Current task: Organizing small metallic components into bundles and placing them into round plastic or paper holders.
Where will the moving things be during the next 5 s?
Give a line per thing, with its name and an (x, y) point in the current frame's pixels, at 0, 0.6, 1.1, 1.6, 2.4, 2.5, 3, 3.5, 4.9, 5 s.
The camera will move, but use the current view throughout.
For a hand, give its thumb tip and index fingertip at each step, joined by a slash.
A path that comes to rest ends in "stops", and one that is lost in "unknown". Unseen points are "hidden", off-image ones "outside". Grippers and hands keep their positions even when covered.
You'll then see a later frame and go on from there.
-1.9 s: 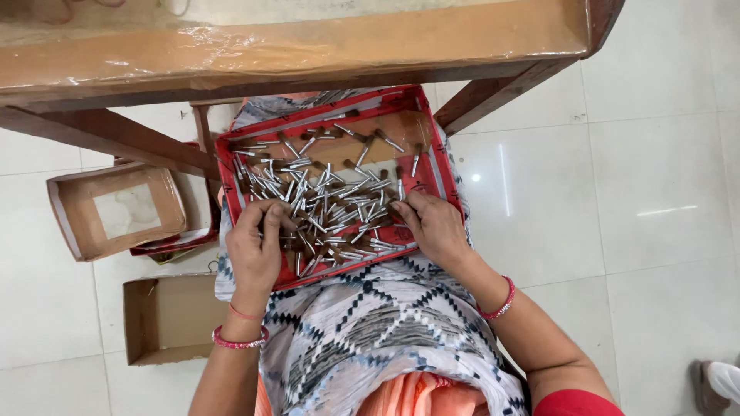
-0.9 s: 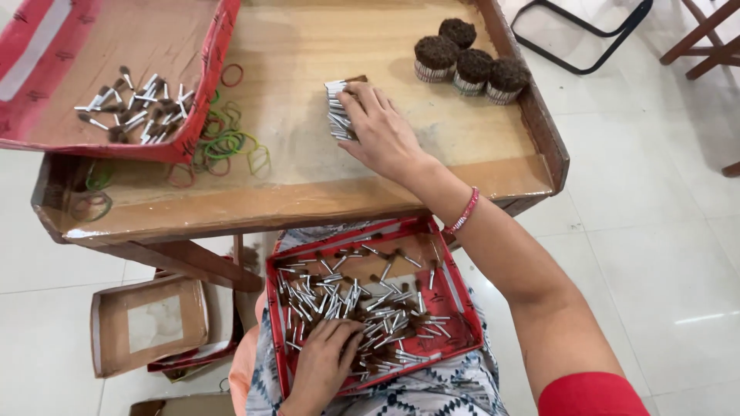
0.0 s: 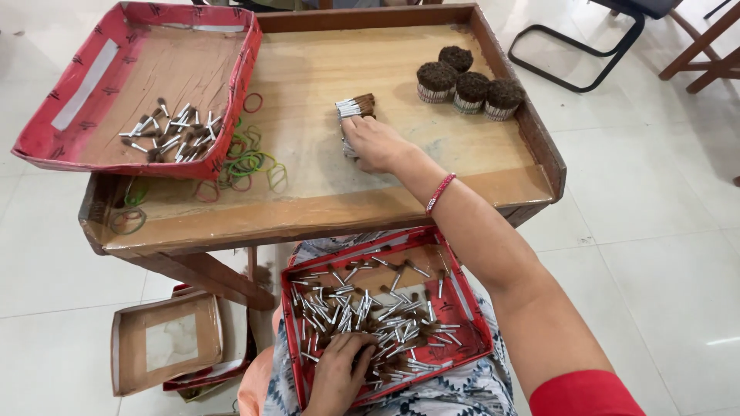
bundle of metal-ferrule brush heads: (350, 146) (349, 156) (377, 140) (361, 160) (365, 326) (365, 325) (350, 298) (354, 294) hidden hidden
left hand: (371, 350)/(370, 339) (369, 350)/(370, 340) (349, 326)/(352, 315) (346, 328)/(347, 316) (383, 344)/(382, 299) (386, 351)/(382, 289) (306, 276)/(327, 257) (322, 262)/(338, 250) (384, 286)/(384, 264) (361, 266)/(360, 245)
right hand: (361, 160)/(349, 132) (357, 169)/(353, 143) (364, 153)/(362, 139) (348, 174)/(349, 160) (349, 326)/(342, 317) (348, 325)/(339, 307) (365, 277)/(345, 269) (369, 268)/(346, 267) (375, 277)/(361, 261) (364, 276)/(343, 271)

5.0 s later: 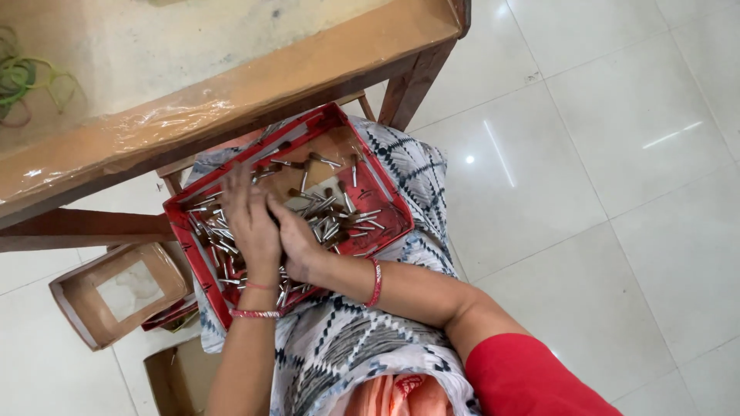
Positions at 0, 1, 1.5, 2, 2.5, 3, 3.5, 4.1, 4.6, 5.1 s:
bundle of metal-ferrule brush heads: hidden (278, 219) (266, 230) hidden hidden hidden hidden hidden hidden hidden
left hand: (254, 190)/(249, 164) (190, 222)/(204, 195) (191, 234)/(197, 196) (277, 210)/(265, 185) (271, 196)/(265, 169) (258, 195)/(250, 172) (271, 183)/(264, 159) (308, 207)/(301, 182) (267, 183)/(261, 161) (272, 191)/(267, 169)
right hand: (274, 196)/(255, 194) (294, 184)/(257, 185) (282, 198)/(251, 196) (287, 209)/(257, 207) (301, 202)/(275, 189) (292, 197)/(265, 184) (301, 190)/(267, 179) (311, 191)/(283, 181) (299, 191)/(275, 181) (290, 189)/(266, 191)

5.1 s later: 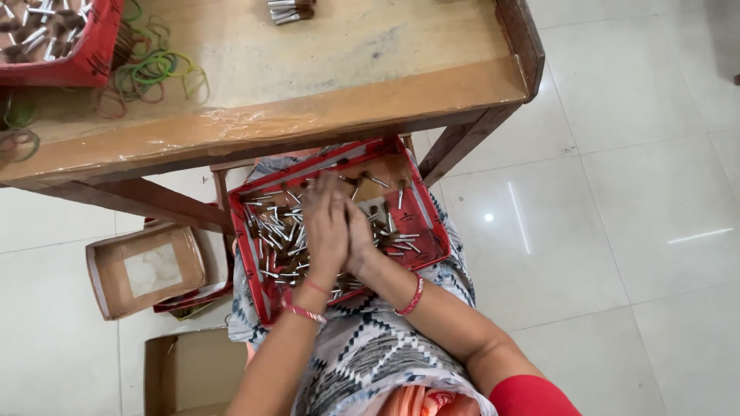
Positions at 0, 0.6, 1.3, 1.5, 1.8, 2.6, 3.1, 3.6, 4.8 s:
bundle of metal-ferrule brush heads: hidden hidden (332, 212) (334, 208) (335, 210) (334, 212) (334, 214) (337, 213) (317, 229)
left hand: (335, 192)/(332, 172) (324, 185)/(322, 165) (297, 210)/(298, 193) (330, 249)/(322, 236) (324, 249)/(319, 239) (328, 247)/(327, 238) (315, 254)/(306, 239) (318, 257)/(312, 240) (274, 214)/(282, 188)
right hand: (345, 195)/(321, 193) (353, 200)/(330, 183) (355, 185)/(323, 174) (354, 181)/(326, 173) (357, 184)/(326, 177) (359, 183)/(322, 182) (366, 181)/(325, 185) (358, 185)/(327, 184) (332, 204)/(303, 196)

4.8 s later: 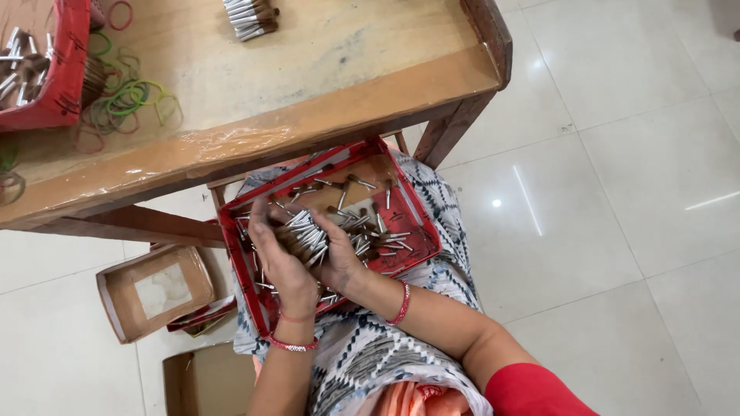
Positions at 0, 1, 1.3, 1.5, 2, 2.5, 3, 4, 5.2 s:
left hand: (255, 226)/(263, 200) (300, 217)/(293, 186) (321, 199)/(313, 176) (339, 217)/(333, 192) (329, 215)/(325, 193) (320, 209)/(318, 189) (317, 201)/(314, 181) (325, 193)/(320, 174) (344, 204)/(343, 187)
right hand: (315, 210)/(286, 205) (327, 204)/(294, 203) (329, 205)/(306, 204) (334, 201)/(313, 186) (332, 198)/(303, 194) (322, 205)/(299, 202) (325, 208)/(301, 211) (343, 203)/(322, 198) (348, 202)/(317, 192)

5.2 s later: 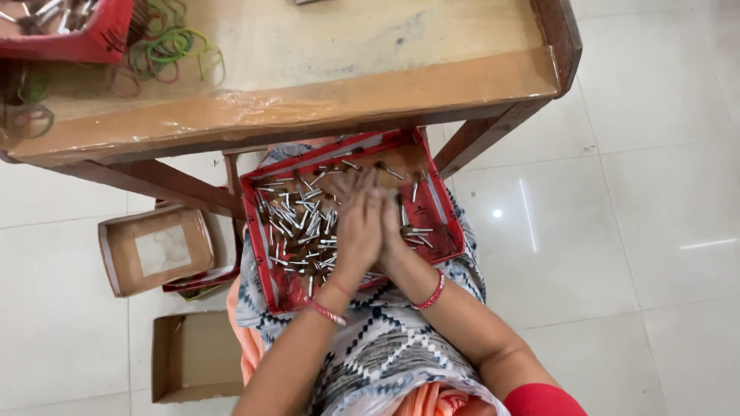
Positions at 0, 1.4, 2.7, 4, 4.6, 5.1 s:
left hand: (374, 189)/(374, 171) (351, 176)/(342, 156) (345, 235)/(334, 224) (310, 229)/(309, 224) (329, 237)/(316, 225) (341, 237)/(332, 233)

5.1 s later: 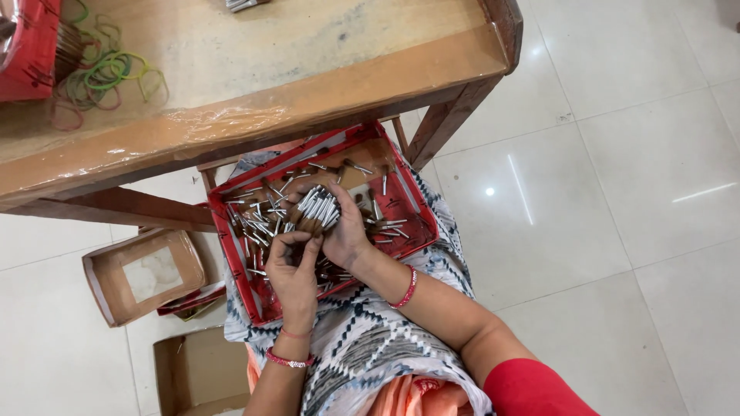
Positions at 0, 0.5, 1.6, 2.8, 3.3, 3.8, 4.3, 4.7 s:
bundle of metal-ferrule brush heads: (314, 210) (307, 226) hidden (331, 211) (341, 212) hidden hidden hidden
left hand: (317, 240)/(308, 237) (254, 224)/(258, 197) (337, 203)/(332, 179) (309, 174)/(305, 157) (317, 170)/(308, 148) (342, 177)/(337, 157) (334, 173)/(328, 152) (335, 176)/(327, 156)
right hand: (334, 180)/(303, 188) (329, 192)/(293, 203) (336, 194)/(314, 176) (337, 189)/(324, 188) (341, 186)/(326, 182) (358, 184)/(336, 186) (364, 187)/(341, 177) (355, 185)/(333, 183)

